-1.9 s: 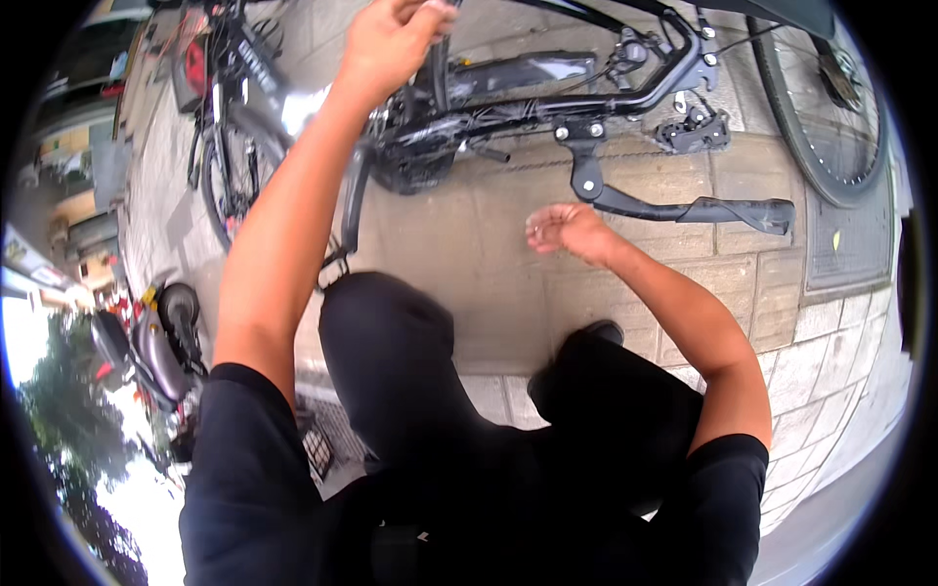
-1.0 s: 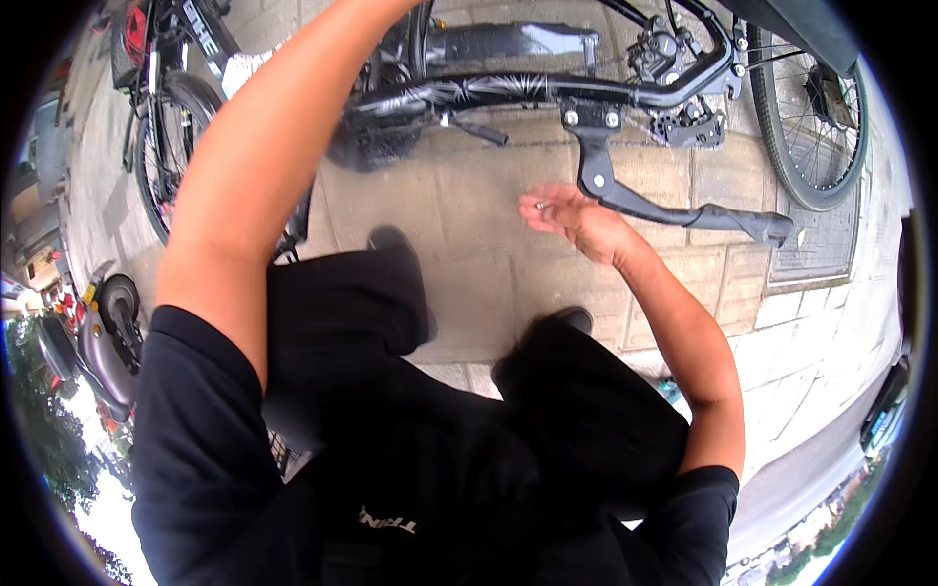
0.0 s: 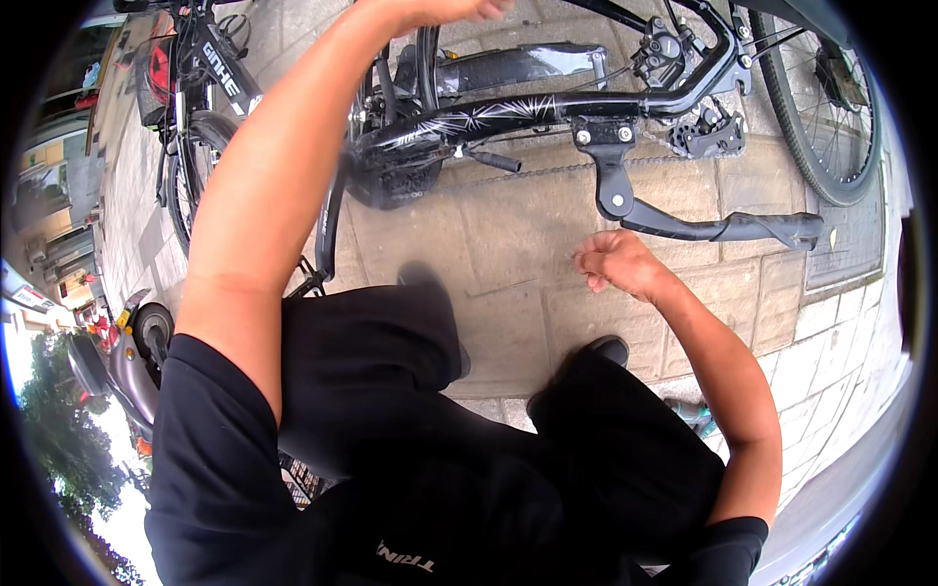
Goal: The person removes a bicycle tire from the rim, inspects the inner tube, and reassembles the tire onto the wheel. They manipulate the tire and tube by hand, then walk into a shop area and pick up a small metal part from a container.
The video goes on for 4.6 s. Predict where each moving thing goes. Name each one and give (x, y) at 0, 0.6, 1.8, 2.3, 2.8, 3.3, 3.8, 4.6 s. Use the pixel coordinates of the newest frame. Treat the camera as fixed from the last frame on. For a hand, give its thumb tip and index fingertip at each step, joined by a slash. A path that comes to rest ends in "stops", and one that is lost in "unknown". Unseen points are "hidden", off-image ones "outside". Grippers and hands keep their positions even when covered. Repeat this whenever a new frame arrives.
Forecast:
small silver bolt: hidden hidden hidden hidden (630, 134) (661, 136) (621, 140) (617, 146)
small metal nut: hidden hidden hidden hidden (599, 127) (620, 127) (599, 131) (594, 141)
left hand: (501, 1)/(522, 9) (537, 30)/(529, 12) (546, 6)/(536, 5) (539, 39)/(533, 42) (589, 123)/(607, 124) (586, 134)/(608, 120) (565, 155)/(575, 131) (561, 164)/(574, 142)
right hand: (585, 262)/(583, 263) (590, 278)/(587, 281) (600, 285)/(599, 295) (542, 320)/(527, 308) (634, 162)/(609, 124) (692, 165)/(662, 126) (671, 170)/(617, 135) (669, 171)/(619, 135)

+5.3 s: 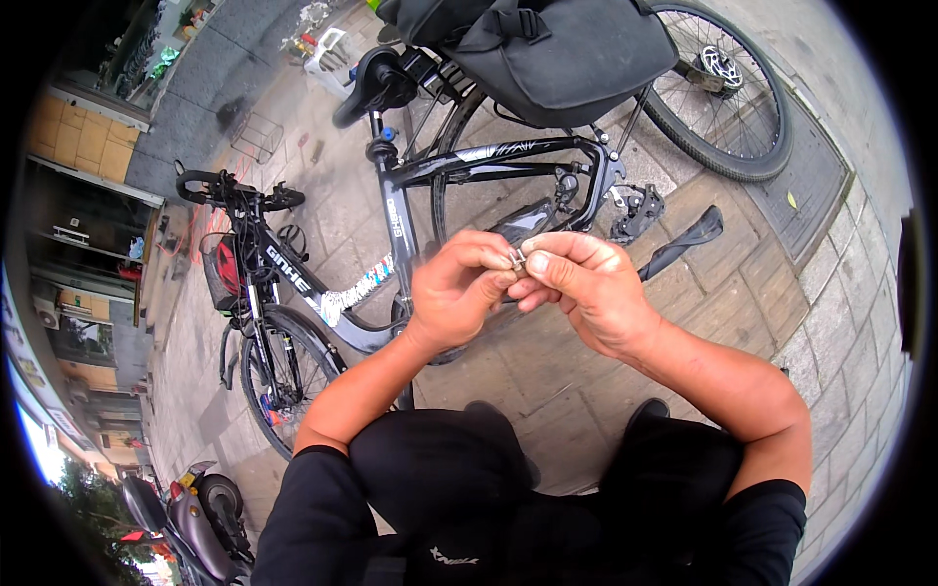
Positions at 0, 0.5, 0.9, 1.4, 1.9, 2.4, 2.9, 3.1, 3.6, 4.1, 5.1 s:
black rear mudguard: (438, 202) (438, 202) (438, 202) (438, 202) (438, 202) (438, 202) (438, 202) (438, 202) (438, 202) (438, 202) (424, 238)
left hand: (506, 276)/(504, 268) (526, 278)/(523, 272) (509, 266)/(510, 255) (454, 227)/(454, 221) (405, 201)/(395, 194) (414, 203)/(404, 193) (413, 206)/(403, 193) (416, 206)/(406, 193) (417, 207)/(408, 194) (433, 204)/(424, 188) (430, 211)/(417, 196)
right hand: (541, 258)/(523, 253) (549, 271)/(544, 269) (536, 327)/(554, 318) (474, 230)/(478, 236) (453, 187)/(455, 198) (439, 176)/(432, 188) (439, 170)/(433, 179) (443, 167)/(437, 177) (446, 170)/(438, 175) (463, 159)/(463, 161) (435, 182)/(432, 187)

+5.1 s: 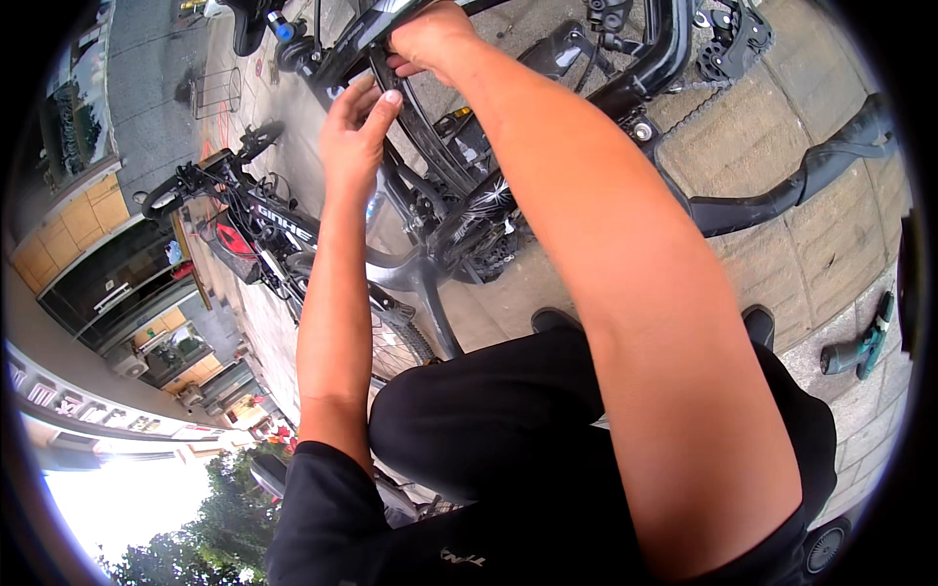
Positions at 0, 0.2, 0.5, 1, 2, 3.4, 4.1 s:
black rear mudguard: (412, 125) (423, 120) (428, 124) (422, 131) (417, 126) (419, 125) (394, 157)
left hand: (395, 93)/(375, 77) (398, 90)/(382, 73) (394, 90)/(383, 73) (397, 89)/(383, 73) (401, 92)/(382, 82) (405, 82)/(377, 67) (414, 73)/(413, 51)
right hand: (392, 47)/(392, 55) (390, 28)/(384, 43) (388, 47)/(396, 48) (386, 30)/(393, 33) (389, 20)/(395, 26) (385, 20)/(390, 21) (404, 22)/(407, 25)

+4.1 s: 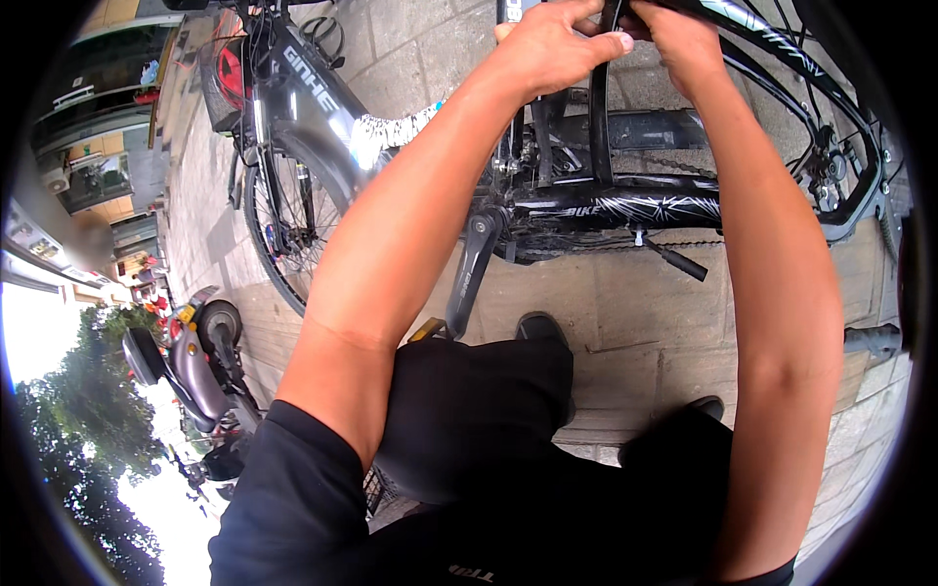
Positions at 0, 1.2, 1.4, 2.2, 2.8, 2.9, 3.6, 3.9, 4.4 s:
black rear mudguard: (599, 100) (609, 109) stops
left hand: (631, 43)/(629, 24) (636, 39)/(624, 32) (635, 39)/(621, 31) (631, 41)/(616, 32) (629, 37)/(617, 34) (629, 37)/(617, 34) (629, 39)/(617, 39) (629, 38)/(614, 30) (624, 29)/(615, 27)
right hand: outside outside (648, 4)/(645, 2) outside outside/(649, 5) outside/(647, 2) (651, 2)/outside outside outside

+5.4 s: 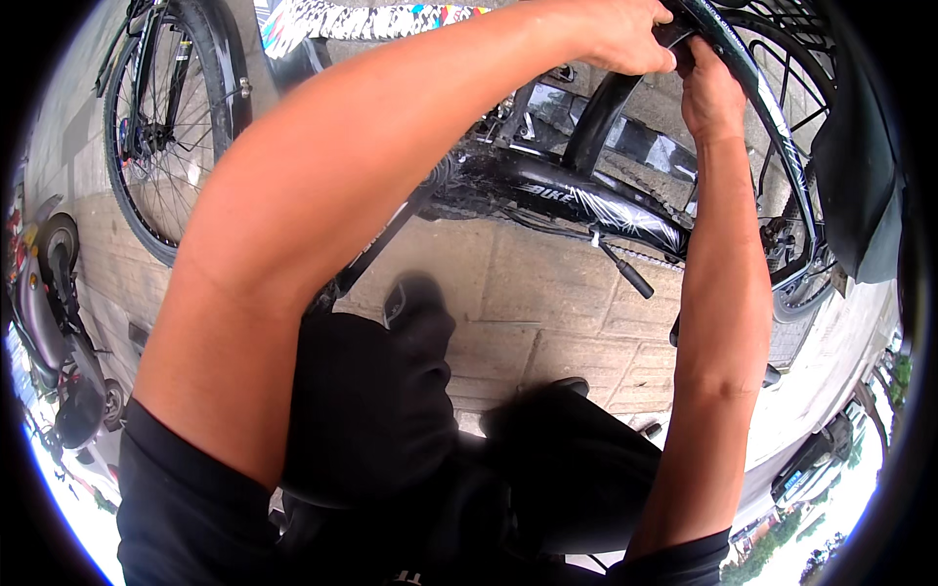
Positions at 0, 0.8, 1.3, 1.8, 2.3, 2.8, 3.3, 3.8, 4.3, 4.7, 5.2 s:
black rear mudguard: (607, 103) (612, 103) (602, 104) (605, 108) (584, 146) (584, 151) stops
left hand: (674, 60)/(658, 49) (670, 66)/(660, 49) (665, 64)/(655, 48) (675, 56)/(658, 46) (664, 54)/(653, 60) stops
right hand: (697, 36)/(689, 25) (694, 37)/(690, 26) (696, 38)/(687, 31) (695, 38)/(685, 34) (689, 36)/(676, 39) (692, 40)/(680, 39) (695, 35)/(683, 26) (697, 36)/(680, 32) (701, 38)/(690, 30) (693, 27)/(678, 22) (687, 36)/(677, 35)

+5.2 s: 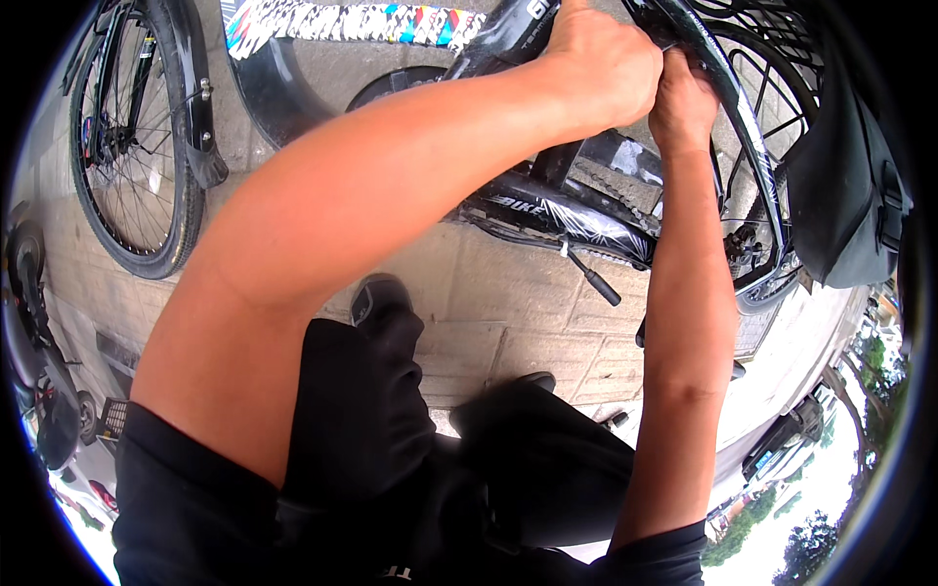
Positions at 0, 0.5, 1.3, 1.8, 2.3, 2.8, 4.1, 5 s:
black rear mudguard: (554, 164) (557, 161) (567, 141) (565, 137) (557, 130) (552, 128) (528, 118) outside
left hand: (640, 67)/(625, 66) (642, 67)/(625, 63) (643, 66)/(626, 41) (641, 69)/(624, 47) (641, 62)/(618, 44) (637, 61)/(612, 41) (602, 55)/(591, 27) outside
right hand: (668, 45)/(656, 43) (674, 47)/(666, 37) (681, 49)/(667, 35) (675, 42)/(661, 49) (671, 43)/(656, 44) (667, 34)/(653, 47) (630, 66)/(619, 66) (648, 216)/(638, 193)

